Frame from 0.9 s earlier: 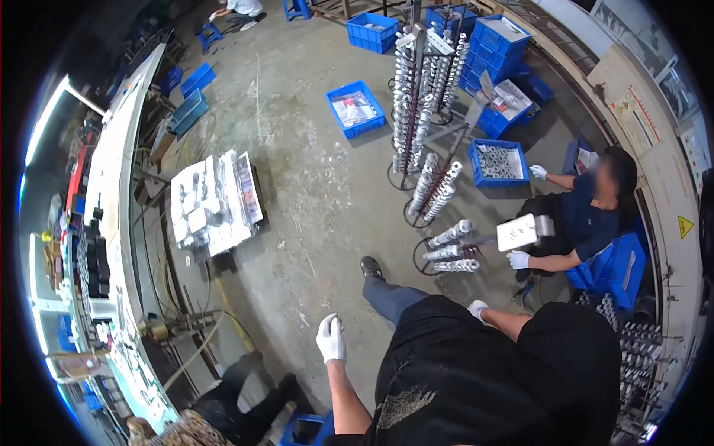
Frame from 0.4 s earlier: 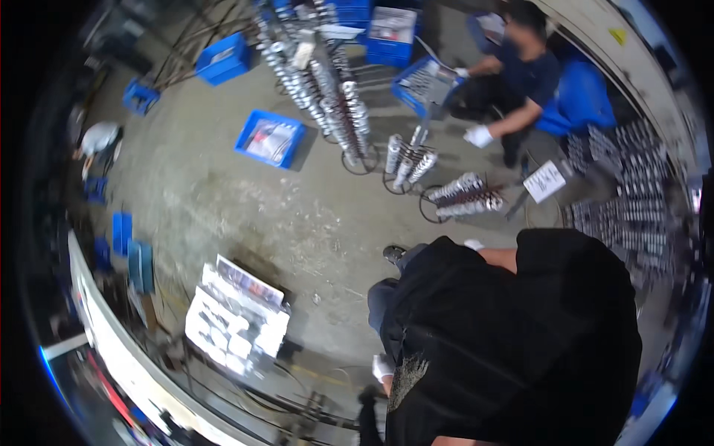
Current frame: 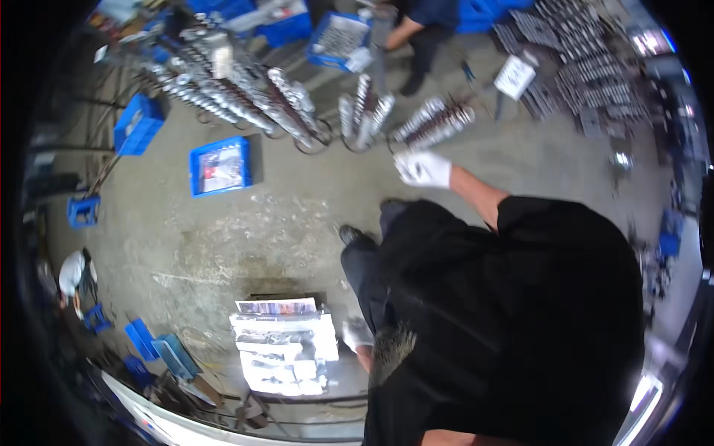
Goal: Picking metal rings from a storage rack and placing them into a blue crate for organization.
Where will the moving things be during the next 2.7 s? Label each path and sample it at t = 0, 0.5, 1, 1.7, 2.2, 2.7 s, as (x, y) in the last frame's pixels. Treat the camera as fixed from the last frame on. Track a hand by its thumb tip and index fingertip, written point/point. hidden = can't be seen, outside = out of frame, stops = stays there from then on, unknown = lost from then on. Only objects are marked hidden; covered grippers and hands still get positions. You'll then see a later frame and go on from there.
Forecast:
small silver metal ring: (411, 169) (423, 163) (339, 155) (461, 163) (462, 72) (413, 32)
metal ring rack with white tag: (448, 117) (448, 117) (448, 117) (448, 117) (443, 110) (431, 125)
left hand: (339, 312)/(345, 311) (306, 288)/(307, 287) (281, 309)/(283, 307) (328, 271)/(330, 270) (412, 172)/(400, 162) (425, 212)/(415, 211)
right hand: (407, 163)/(399, 161) (426, 137)/(400, 136) (359, 142)/(340, 141) (464, 164)/(459, 154) (468, 76)/(465, 74) (423, 35)/(419, 34)

